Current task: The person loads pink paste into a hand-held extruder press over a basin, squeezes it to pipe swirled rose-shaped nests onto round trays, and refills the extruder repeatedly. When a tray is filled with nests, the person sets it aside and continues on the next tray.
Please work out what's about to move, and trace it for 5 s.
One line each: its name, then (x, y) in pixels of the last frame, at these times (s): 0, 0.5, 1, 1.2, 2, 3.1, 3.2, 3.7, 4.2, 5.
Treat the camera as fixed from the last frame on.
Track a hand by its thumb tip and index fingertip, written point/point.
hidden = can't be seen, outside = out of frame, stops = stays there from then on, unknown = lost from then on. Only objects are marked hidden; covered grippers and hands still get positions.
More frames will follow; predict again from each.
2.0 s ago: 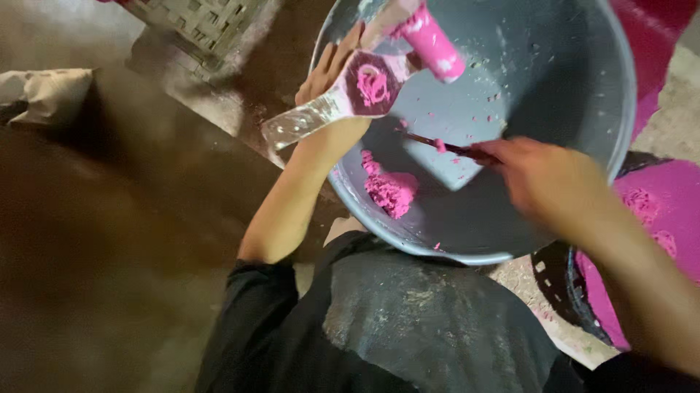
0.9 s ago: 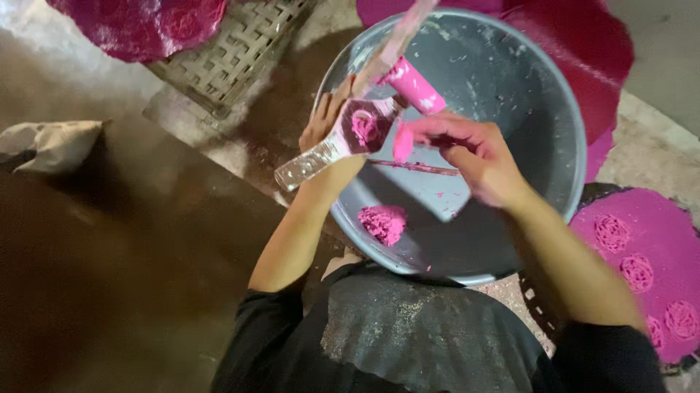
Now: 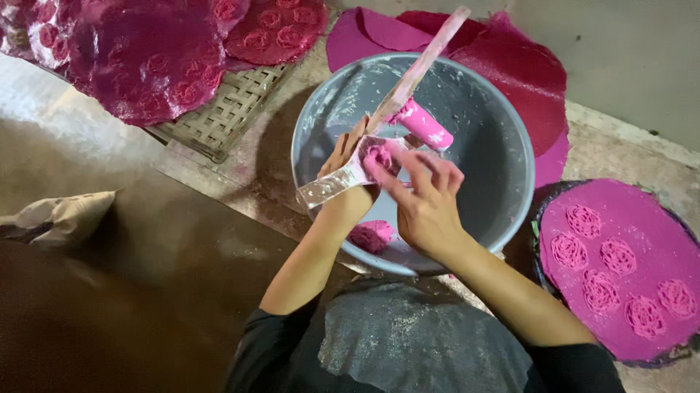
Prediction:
metal hand-held extruder press: (378, 156) (466, 181) outside (686, 343) outside (660, 278) (644, 266) (622, 242) (619, 232) (622, 261)
dark woven tray with green ties: (616, 273) (616, 273) (616, 273) (616, 273) (546, 260) (643, 275) stops
bright pink round mesh sheet: (619, 267) (619, 267) (619, 267) (619, 267) (547, 254) (643, 277) stops
left hand: (385, 163)/(377, 130) (466, 191)/(453, 144) (608, 338)/(621, 314) (622, 348)/(618, 316) (549, 172)/(545, 171) (577, 171)/(613, 182) (559, 163)/(580, 174) (539, 153)/(558, 167) (546, 145)/(563, 157) (546, 161)/(590, 170)
right hand: (415, 194)/(380, 160) (522, 232)/(506, 190) outside outside outside/(680, 368) outside/(638, 339) (696, 293)/(637, 329) (656, 274)/(630, 305) (653, 263)/(631, 280) (670, 284)/(620, 310)

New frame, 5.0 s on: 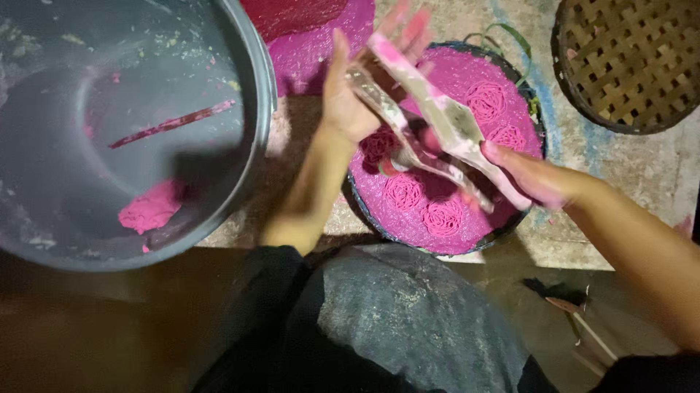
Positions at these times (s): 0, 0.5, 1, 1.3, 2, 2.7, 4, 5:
metal hand-held extruder press: (444, 133) (471, 83) (484, 79) (489, 67) (503, 83) (519, 20) (617, 111) (609, 230)
left hand: (333, 36)/(393, 29) (359, 0)/(386, 30) outside/(395, 23) outside outside/(437, 1) outside (338, 39)/(337, 11) (338, 174)/(324, 141)
right hand: (491, 143)/(462, 178) (492, 121)/(484, 165) (502, 109)/(502, 153) (505, 100)/(498, 126) (523, 113)/(489, 153) (517, 65)/(511, 80) (594, 144)/(572, 152) (500, 142)/(512, 132)

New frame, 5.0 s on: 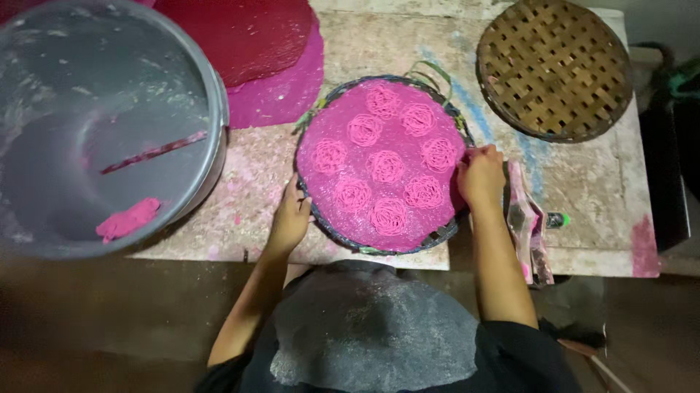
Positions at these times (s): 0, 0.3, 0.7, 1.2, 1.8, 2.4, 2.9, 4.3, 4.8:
metal hand-held extruder press: (528, 224) (528, 224) (528, 224) (528, 224) (528, 224) (526, 222) (543, 248) (303, 149) (295, 145)
dark woven tray with green ties: (383, 166) (384, 171) (415, 146) (473, 98) (357, 145) (365, 154) stops
bright pink round mesh sheet: (383, 164) (383, 166) (421, 136) (540, 86) (561, 90) stops
dark red round mesh sheet: (241, 35) (241, 35) (241, 35) (241, 35) (241, 35) (241, 35) (241, 8) (367, 141) (367, 141)
left hand: (308, 197)/(296, 169) (313, 194)/(315, 169) (324, 169)/(330, 143) (406, 98)/(407, 81) (265, 179)/(268, 155) (279, 98)/(278, 74) (289, 32)/(288, 17) (255, 103)/(287, 120) (253, 98)/(283, 117)
right hand: (456, 160)/(466, 150) (457, 149)/(467, 142) (500, 104)/(514, 81) (617, 47)/(644, 20) (527, 198)/(550, 182) (520, 242)/(552, 247) (529, 261)/(546, 263) (391, 160)/(408, 182) (377, 149)/(393, 164)

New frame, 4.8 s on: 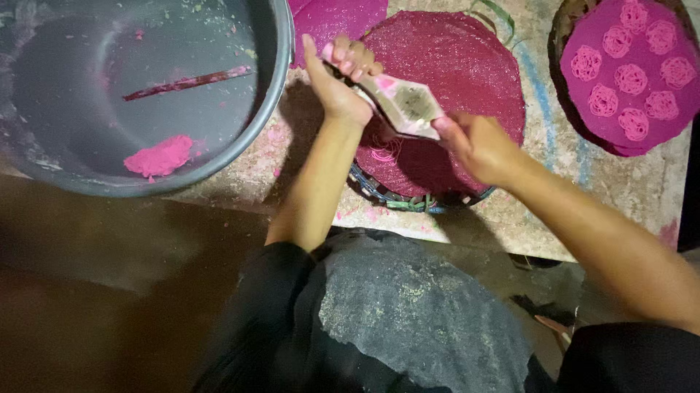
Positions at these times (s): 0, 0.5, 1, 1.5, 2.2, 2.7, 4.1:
metal hand-held extruder press: (405, 106) (427, 101) (465, 79) (426, 253) (432, 146) (400, 127) (140, 145)
left hand: (305, 38)/(336, 66) (328, 36)/(369, 54) (403, 128)/(386, 86) (401, 228)/(422, 212) (386, 171)/(392, 172) (371, 164)/(375, 164) (176, 188)/(178, 178)
right hand: (440, 118)/(444, 136) (461, 115)/(466, 141) (477, 117)/(470, 122) (473, 263)/(476, 240) (524, 145)/(544, 116) (508, 164)/(500, 142) (431, 129)/(438, 121)

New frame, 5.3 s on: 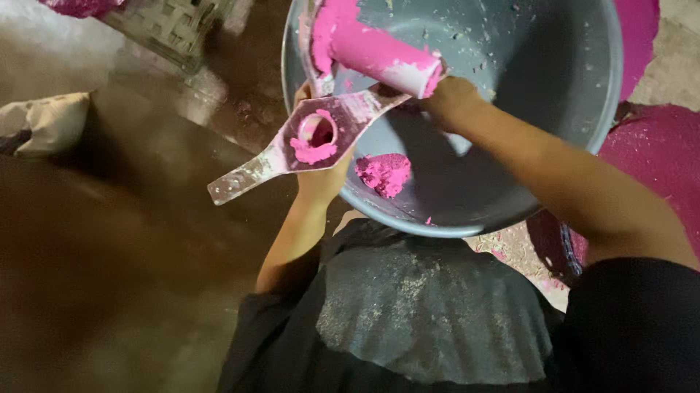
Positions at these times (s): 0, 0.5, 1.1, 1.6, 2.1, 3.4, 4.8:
metal hand-held extruder press: (323, 126) (331, 136) (354, 121) (365, 75) (409, 108) (400, 102) (471, 149)
thin paste-stained stick: hidden (447, 147) (420, 171) (479, 149) (452, 117) (434, 107) hidden
left hand: (357, 127)/(337, 103) (371, 136)/(346, 112) (382, 128)/(367, 113) (382, 94)/(368, 66) (414, 127)/(416, 80) (400, 108)/(383, 52) (420, 174)/(433, 138)
right hand: (427, 111)/(423, 100) (493, 163)/(484, 158) (444, 188)/(421, 172) (520, 157)/(505, 151) (482, 126)/(466, 111) (461, 123)/(455, 110) (632, 126)/(638, 13)

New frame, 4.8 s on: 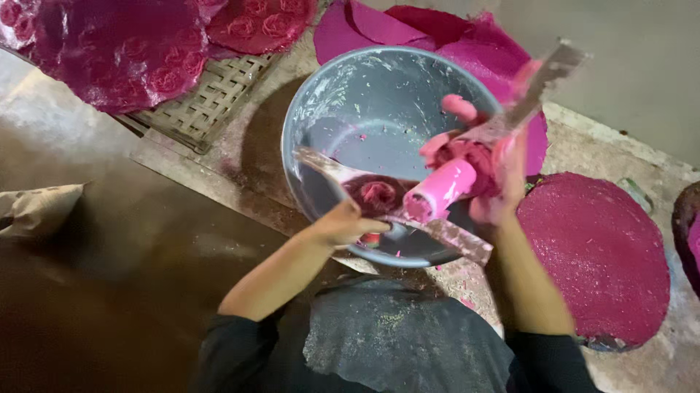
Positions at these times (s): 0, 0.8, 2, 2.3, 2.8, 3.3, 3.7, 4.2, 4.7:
metal hand-held extruder press: (427, 194) (375, 190) (568, 250) (586, 250) (585, 240) (557, 231) (574, 255) (558, 215) (560, 212)
left hand: (391, 226)/(399, 198) (371, 220)/(373, 185) (494, 171)/(511, 180) (501, 177)/(524, 184) (508, 164)/(530, 171) (489, 210)/(499, 212) (506, 180)/(534, 188) (485, 139)/(506, 159) (479, 139)/(502, 158)
right hand: (515, 152)/(504, 94) (421, 204)/(410, 143) (600, 275)/(579, 308) (622, 273)/(599, 302) (618, 264)/(597, 287) (601, 258)/(574, 264) (617, 277)/(577, 304) (590, 233)/(571, 261) (591, 228)/(582, 257)

